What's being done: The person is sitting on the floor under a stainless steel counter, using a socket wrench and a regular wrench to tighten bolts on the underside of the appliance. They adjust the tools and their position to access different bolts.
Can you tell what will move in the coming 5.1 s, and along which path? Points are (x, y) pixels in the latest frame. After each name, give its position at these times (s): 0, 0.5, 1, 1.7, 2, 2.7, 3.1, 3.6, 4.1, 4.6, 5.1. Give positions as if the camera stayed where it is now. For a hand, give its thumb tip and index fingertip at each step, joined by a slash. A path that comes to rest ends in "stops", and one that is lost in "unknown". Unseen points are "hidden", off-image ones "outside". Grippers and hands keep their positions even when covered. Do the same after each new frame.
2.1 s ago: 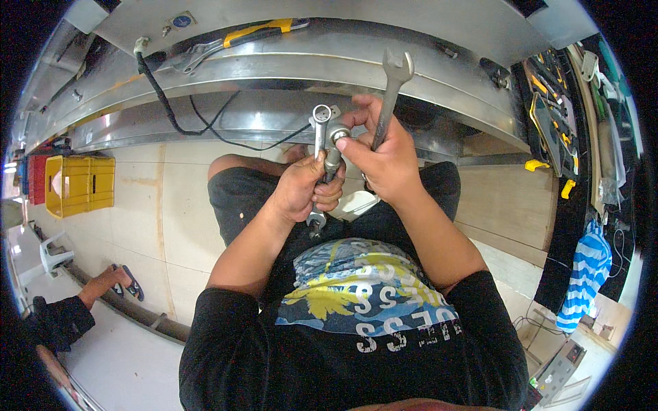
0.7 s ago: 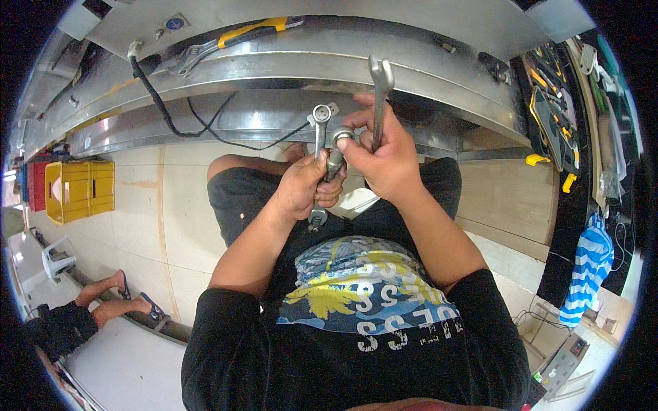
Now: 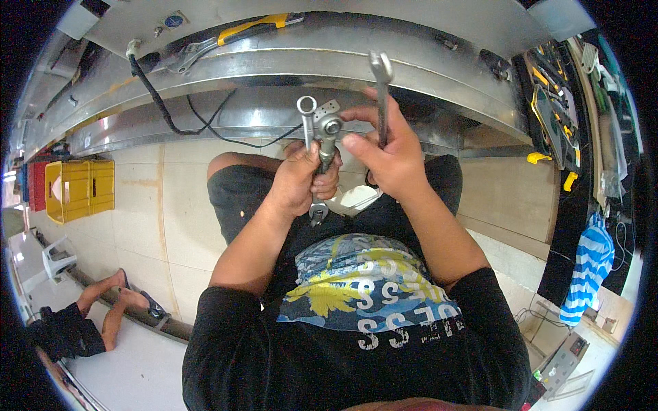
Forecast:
shiny silver combination wrench: (311, 154) (322, 161) (334, 166) (330, 170) (319, 162) (317, 161) (309, 156) (311, 156) (393, 81) (369, 60) (369, 60)
dull grey open-end wrench: (382, 118) (423, 150) (414, 140) (410, 139) (410, 140) (391, 188) (412, 203) (420, 210) (477, 236) (465, 232) (454, 218)
metal tie rod with ball-joint ends: (324, 166) (340, 164) (351, 166) (348, 166) (335, 159) (354, 162) (380, 174) (384, 178) (456, 181) (445, 180) (432, 168)
left hand: (312, 141)/(337, 161) (345, 160)/(348, 148) (355, 169)/(353, 154) (355, 169)/(350, 157) (342, 157)/(340, 144) (325, 144)/(333, 125) (321, 138)/(330, 140) (331, 144)/(332, 145) (386, 89)/(391, 64) (224, 70)/(224, 35) (223, 54)/(199, 37)
right hand: (351, 140)/(365, 96) (393, 159)/(397, 134) (375, 154)/(388, 123) (372, 150)/(378, 129) (375, 151)/(383, 127) (377, 208)/(376, 183) (406, 212)/(404, 188) (418, 218)/(414, 196) (455, 221)/(464, 208) (452, 221)/(460, 204) (444, 214)/(450, 193)

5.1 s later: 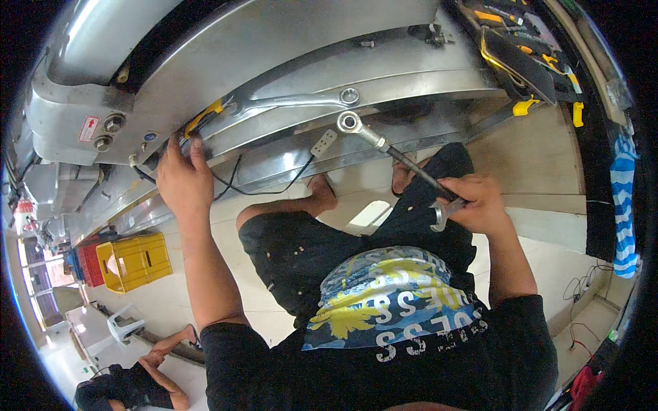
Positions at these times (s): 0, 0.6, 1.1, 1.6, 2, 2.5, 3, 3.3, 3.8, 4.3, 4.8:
dull grey open-end wrench: (452, 208) (447, 206) (440, 210) (433, 217) (424, 220) (416, 226) (408, 230) (408, 228) (402, 236) (398, 241) (395, 241)
metal tie rod with ball-joint ends: (413, 166) (404, 170) (401, 177) (389, 184) (384, 188) (378, 196) (372, 201) (374, 197) (371, 201) (370, 210) (369, 212)
adjustable wrench with yellow-black handle: (197, 120) (197, 120) (198, 153) (195, 194) (273, 197) (311, 204) (318, 207) (320, 204) (319, 207) (317, 212) (319, 212)
left hand: (198, 143)/(177, 135) (189, 157)/(173, 156) (188, 161)/(175, 169) (171, 188)/(158, 182) (284, 207)/(258, 184) (318, 207)/(310, 180) (323, 213)/(318, 185) (327, 214)/(319, 191) (325, 215)/(319, 193) (325, 221)/(318, 200) (327, 219)/(325, 212)
right hand: (442, 207)/(439, 184) (438, 210)/(432, 185) (427, 210)/(425, 191) (420, 219)/(416, 196) (413, 225)/(408, 200) (412, 232)/(405, 206) (410, 233)/(401, 209) (411, 232)/(402, 207) (410, 238)/(398, 213) (406, 243)/(395, 220) (404, 243)/(391, 221)

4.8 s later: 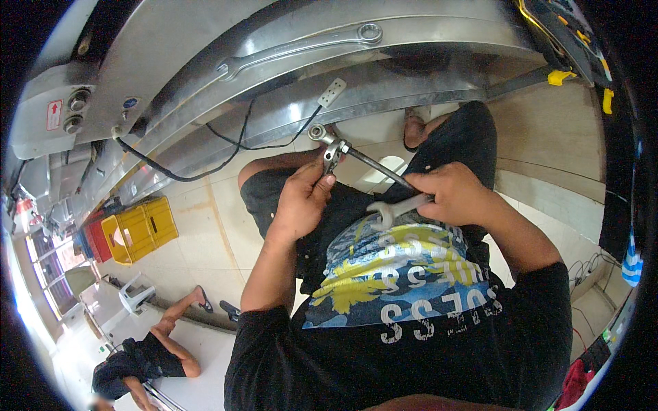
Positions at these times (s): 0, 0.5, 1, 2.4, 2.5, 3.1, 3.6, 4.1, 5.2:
dull grey open-end wrench: (411, 203) (404, 203) (410, 184) (448, 149) (445, 146) (432, 132) (431, 126) (456, 140) (417, 154)
metal tie rod with ball-joint ends: (382, 170) (384, 173) (383, 171) (408, 165) (409, 165) (413, 166) (415, 167) (417, 163) (407, 159)
adjustable wrench with yellow-black handle: (327, 170) (332, 172) (331, 171) (363, 141) (364, 141) (373, 141) (374, 141) (375, 138) (334, 148)
left hand: (335, 176)/(333, 168) (336, 177)/(332, 169) (337, 176)/(331, 166) (371, 145)/(367, 128) (372, 145)/(367, 127) (380, 146)/(373, 127) (374, 150)/(374, 127) (373, 142)/(375, 123) (359, 129)/(351, 128)
right hand: (421, 207)/(407, 181) (419, 209)/(398, 178) (395, 196)/(377, 163) (457, 159)/(455, 145) (456, 155)/(454, 141) (448, 140)/(448, 128) (453, 132)/(450, 124) (473, 141)/(467, 132) (405, 170)/(402, 160)

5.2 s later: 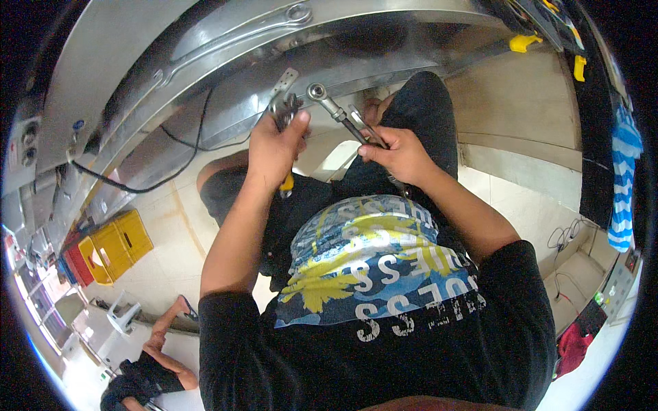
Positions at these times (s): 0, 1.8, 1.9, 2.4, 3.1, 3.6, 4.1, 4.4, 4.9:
dull grey open-end wrench: (374, 136) (383, 127) (381, 124) (388, 118) (405, 149) (403, 132) (382, 128) (381, 130) (369, 140)
adjustable wrench with yellow-black handle: (285, 139) (303, 116) (302, 116) (301, 114) (296, 125) (300, 121) (299, 119) (300, 120) (294, 130)
left hand: (309, 116)/(301, 115) (329, 96)/(310, 90) (329, 97)/(312, 85) (323, 91)/(311, 79) (296, 90)/(300, 90) (306, 88)/(305, 83) (310, 87)/(307, 81) (310, 87)/(308, 79) (304, 128)/(300, 124)
right hand: (362, 153)/(359, 143) (400, 140)/(407, 132) (399, 135)/(407, 128) (398, 128)/(400, 119) (404, 175)/(397, 163) (402, 152)/(397, 143) (379, 149)/(376, 136) (377, 152)/(374, 137) (370, 156)/(366, 142)

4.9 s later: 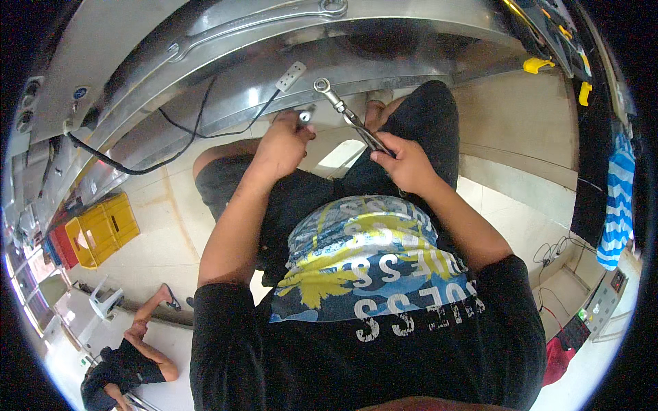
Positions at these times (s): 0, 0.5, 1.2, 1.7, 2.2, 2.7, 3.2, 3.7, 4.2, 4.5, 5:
dull grey open-end wrench: (375, 141) (375, 145) (373, 148) (372, 148) (375, 134) (389, 121) (384, 129) (383, 128) (367, 142) (368, 149) (375, 143)
adjustable wrench with yellow-black handle: (300, 123) (318, 125) (318, 121) (318, 121) (328, 120) (317, 112) (320, 117) (318, 121) (315, 128) (323, 132) (320, 129)
left hand: (311, 122)/(306, 118) (326, 128)/(319, 120) (329, 130)/(322, 126) (327, 129)/(320, 124) (335, 129)/(332, 114) (329, 120)/(323, 110) (334, 122)/(327, 108) (336, 122)/(330, 106) (328, 130)/(328, 113) (331, 138)/(330, 122) (334, 132)/(332, 118)
right hand: (375, 156)/(371, 143) (374, 159)/(371, 147) (375, 159)/(370, 147) (375, 161)/(372, 145) (366, 153)/(362, 123) (377, 136)/(365, 118) (372, 145)/(361, 124) (370, 145)/(358, 124) (366, 155)/(353, 118) (371, 163)/(352, 125) (371, 158)/(360, 126)

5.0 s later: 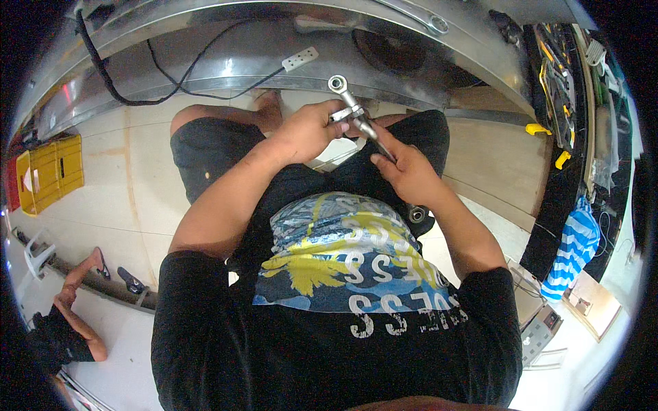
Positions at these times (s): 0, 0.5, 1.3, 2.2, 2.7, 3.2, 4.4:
dull grey open-end wrench: (381, 148) (400, 135) (389, 140) (388, 149) (392, 156) (387, 146) (388, 140)
adjustable wrench with yellow-black handle: (332, 118) (325, 115) (335, 116) (337, 128) (342, 132) (330, 119) (334, 120)
left hand: (347, 125)/(345, 112) (340, 123)/(341, 108) (346, 125)/(341, 115) (338, 140)/(342, 136) (344, 143)/(342, 129) (343, 130)/(345, 116) (342, 131)/(335, 118)
right hand: (375, 160)/(371, 128) (383, 155)/(372, 133) (369, 159)/(360, 139) (377, 158)/(370, 133) (381, 164)/(375, 134) (376, 158)/(372, 132) (376, 156)/(370, 136)

